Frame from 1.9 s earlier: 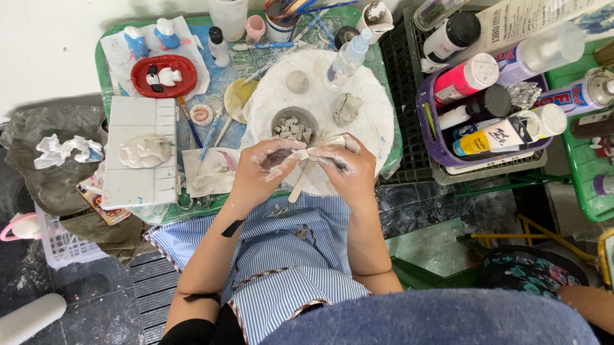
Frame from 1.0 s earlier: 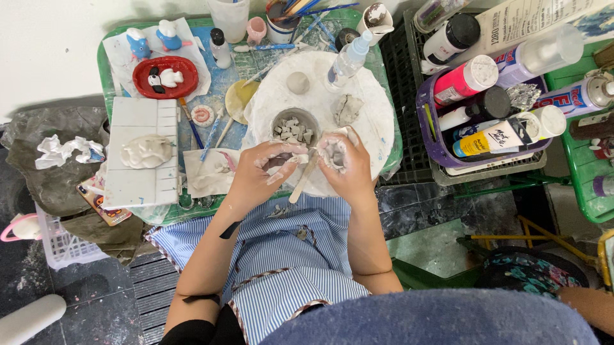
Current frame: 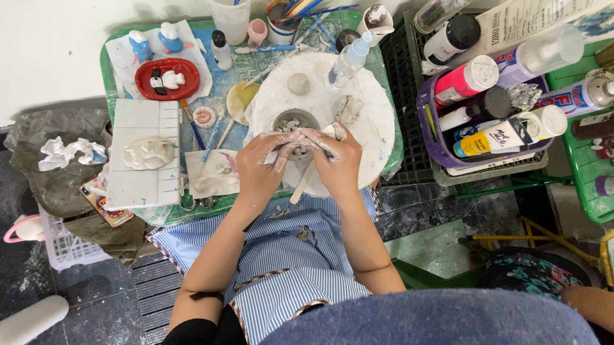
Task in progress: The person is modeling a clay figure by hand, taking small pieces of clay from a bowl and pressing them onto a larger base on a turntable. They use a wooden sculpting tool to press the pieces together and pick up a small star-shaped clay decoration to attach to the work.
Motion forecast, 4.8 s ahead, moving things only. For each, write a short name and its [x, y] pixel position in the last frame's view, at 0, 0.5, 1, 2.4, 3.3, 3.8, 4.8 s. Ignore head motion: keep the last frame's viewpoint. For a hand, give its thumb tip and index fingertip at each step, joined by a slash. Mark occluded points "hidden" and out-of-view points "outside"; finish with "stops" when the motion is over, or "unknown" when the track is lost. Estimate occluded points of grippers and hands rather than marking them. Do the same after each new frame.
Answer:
small white clay piece: [296, 137] [300, 136] [295, 125] hidden [300, 127] [302, 130] [295, 144]
left hand: [291, 145]/[291, 135] [293, 148]/[297, 125] [294, 131]/[291, 127] [288, 175]/[287, 162] [287, 142]/[281, 131] [283, 138]/[286, 126] [287, 149]/[289, 136]
right hand: [311, 144]/[305, 126] [309, 141]/[308, 129] [309, 131]/[306, 119] [325, 183]/[319, 170] [308, 138]/[308, 128] [310, 140]/[314, 130] [312, 175]/[307, 157]

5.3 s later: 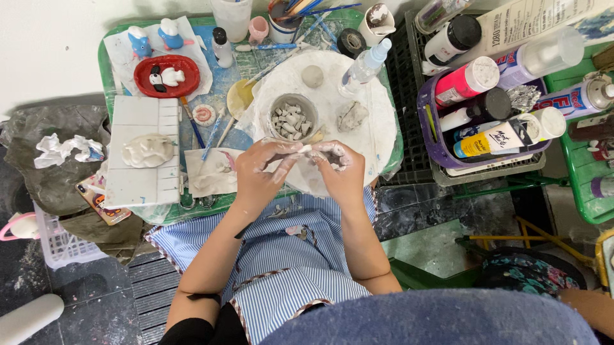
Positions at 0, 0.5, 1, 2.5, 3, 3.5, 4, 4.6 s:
small white clay piece: [305, 149] [300, 145] [298, 150] [305, 162] [311, 165] [309, 154] [300, 104] hidden
left hand: [296, 157]/[294, 145] [289, 154]/[289, 140] [293, 156]/[289, 144] [295, 168]/[294, 156] [297, 171]/[297, 161] [302, 161]/[296, 150] [289, 116]/[282, 106] [294, 140]/[292, 129]
right hand: [315, 156]/[314, 148] [311, 156]/[312, 148] [308, 162]/[314, 149] [311, 182]/[314, 168] [319, 171]/[319, 157] [314, 160]/[315, 144] [311, 115]/[311, 100] [322, 126]/[320, 109]

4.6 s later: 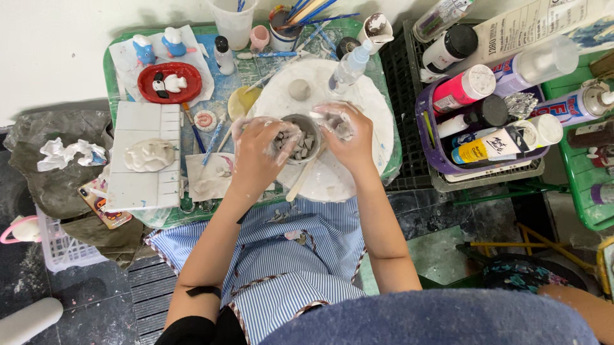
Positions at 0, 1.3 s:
right hand: [322, 127]/[320, 110] [312, 141]/[310, 130]

